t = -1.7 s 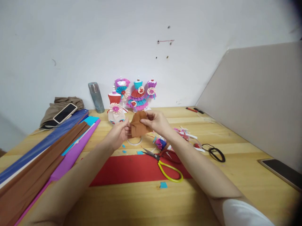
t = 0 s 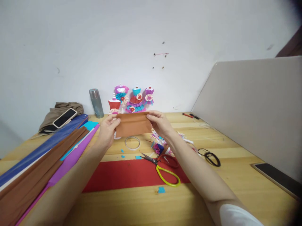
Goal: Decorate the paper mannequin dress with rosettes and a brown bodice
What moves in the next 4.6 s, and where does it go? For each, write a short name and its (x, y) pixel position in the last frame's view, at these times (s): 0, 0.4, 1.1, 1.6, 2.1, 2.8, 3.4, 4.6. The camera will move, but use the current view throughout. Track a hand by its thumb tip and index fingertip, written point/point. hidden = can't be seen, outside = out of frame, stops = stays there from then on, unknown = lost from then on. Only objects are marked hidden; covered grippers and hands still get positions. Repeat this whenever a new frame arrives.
small brown paper sheet: (134, 124) (134, 127) (133, 129) (136, 136) (134, 136) (117, 117) (114, 110) (133, 145)
left hand: (123, 120)/(120, 117) (119, 120)/(121, 120) (125, 123)/(123, 124) (134, 134)/(130, 134) (130, 129)/(126, 132) (107, 111)/(106, 112) (102, 103)/(101, 105) (136, 135)/(129, 140)
right hand: (145, 117)/(145, 115) (149, 115)/(147, 118) (142, 121)/(143, 122) (140, 126)/(142, 127) (142, 124)/(144, 125) (128, 111)/(131, 112) (126, 103)/(126, 104) (139, 124)/(140, 131)

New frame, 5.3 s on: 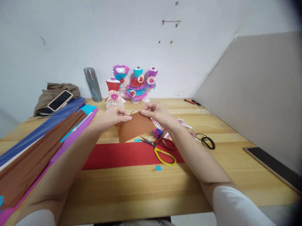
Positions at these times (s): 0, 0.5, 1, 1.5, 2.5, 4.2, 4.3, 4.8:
small brown paper sheet: (134, 127) (136, 123) (134, 127) (121, 118) (132, 127) (135, 115) stops
left hand: (133, 120)/(127, 122) (119, 122)/(115, 123) (132, 120)/(128, 123) (110, 114)/(109, 113) (136, 121)/(132, 125) (132, 110)/(129, 114) (132, 110)/(129, 113) (128, 110)/(128, 113)
right hand: (137, 113)/(144, 115) (144, 109)/(149, 111) (137, 114)/(143, 116) (135, 109)/(136, 108) (134, 114)/(139, 115) (161, 142)/(160, 143) (165, 151)/(163, 151) (163, 152)/(152, 141)

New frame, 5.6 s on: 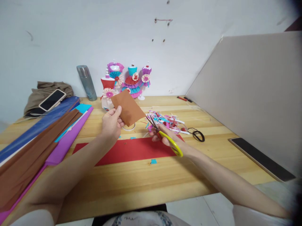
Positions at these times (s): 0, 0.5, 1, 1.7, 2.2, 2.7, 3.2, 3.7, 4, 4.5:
small brown paper sheet: (128, 108) (128, 108) (128, 109) (129, 110) (130, 112) (131, 113) (133, 114) stops
scissors with yellow and red handles: (159, 132) (152, 132) (152, 131) (152, 132) (153, 133) (153, 132) (152, 130) stops
left hand: (121, 107)/(122, 108) (122, 107)/(122, 109) (122, 106)/(122, 109) (125, 106)/(123, 110) (124, 107)/(125, 109) (125, 108)/(126, 110) (129, 108)/(127, 111) (130, 108)/(127, 112) stops
right hand: (161, 139)/(154, 133) (146, 135)/(146, 133) (148, 133)/(147, 134) (144, 136)/(150, 137) (149, 134)/(148, 138) (150, 131)/(146, 136) (148, 126)/(146, 136) (148, 126)/(149, 136) stops

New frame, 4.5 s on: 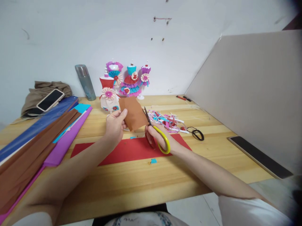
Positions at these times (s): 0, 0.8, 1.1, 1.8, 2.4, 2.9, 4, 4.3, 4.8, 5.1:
right hand: (146, 126)/(149, 136) (145, 120)/(147, 134) (145, 120)/(148, 134) (144, 118)/(149, 131) (146, 123)/(148, 136) (145, 121)/(148, 134) stops

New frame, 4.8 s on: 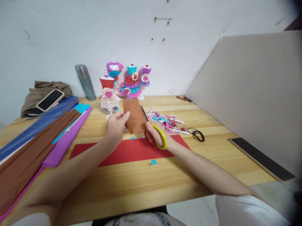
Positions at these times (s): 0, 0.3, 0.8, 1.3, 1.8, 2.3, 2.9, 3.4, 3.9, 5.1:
small brown paper sheet: (135, 116) (135, 116) (137, 117) (137, 118) (139, 119) (139, 119) (139, 119) (139, 120) (139, 119) (131, 110)
scissors with yellow and red handles: (150, 126) (150, 126) (152, 124) (153, 124) (153, 124) (153, 123) (153, 123) (152, 123) (153, 122) (144, 140)
left hand: (134, 112)/(129, 117) (134, 112)/(129, 116) (135, 113)/(131, 116) (136, 114)/(132, 117) (136, 115)/(133, 119) (137, 116)/(133, 119) (137, 115)/(133, 120) (137, 116)/(134, 120) (139, 116)/(134, 120) (128, 105)/(124, 109)
right hand: (145, 121)/(148, 135) (144, 122)/(149, 136) (146, 120)/(147, 133) (148, 119)/(148, 133) (149, 119)/(149, 131) (149, 119)/(149, 132) (148, 119)/(148, 133) (148, 118)/(149, 133) (149, 118)/(149, 133) (140, 146)/(143, 139)

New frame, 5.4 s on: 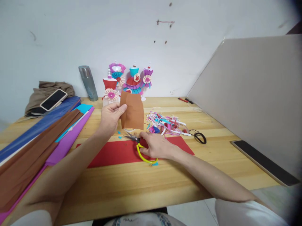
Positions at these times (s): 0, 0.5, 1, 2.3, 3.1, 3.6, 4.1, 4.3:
small brown paper sheet: (133, 111) (131, 111) (128, 124) (126, 126) (115, 106) (113, 97) (107, 77) (108, 80)
scissors with yellow and red handles: (142, 143) (144, 148) (138, 152) stops
left hand: (130, 104)/(125, 108) (129, 106)/(126, 109) (130, 117)/(122, 121) (129, 119)/(123, 122) (106, 102)/(104, 104) (101, 93)/(98, 94) (91, 73)/(91, 75) (92, 73)/(92, 76)
right hand: (141, 148)/(140, 139) (143, 157)/(135, 142) unknown

